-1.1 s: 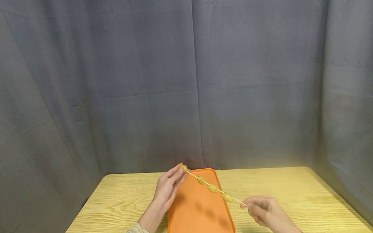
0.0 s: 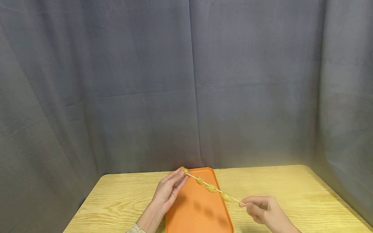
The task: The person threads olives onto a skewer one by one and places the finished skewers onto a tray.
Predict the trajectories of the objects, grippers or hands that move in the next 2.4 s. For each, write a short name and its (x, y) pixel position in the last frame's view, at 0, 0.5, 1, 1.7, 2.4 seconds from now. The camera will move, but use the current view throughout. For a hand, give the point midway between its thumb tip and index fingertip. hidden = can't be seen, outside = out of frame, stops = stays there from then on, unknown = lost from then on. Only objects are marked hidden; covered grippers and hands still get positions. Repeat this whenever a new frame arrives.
wooden skewer with green olives: (212, 188) (212, 189) (212, 189) (212, 191) (202, 195)
green olive: (185, 172) (185, 173) (186, 173) (191, 178) (189, 174)
left hand: (183, 167) (185, 169) (186, 170) (191, 174) (189, 168)
right hand: (240, 199) (240, 200) (239, 200) (238, 201) (223, 220)

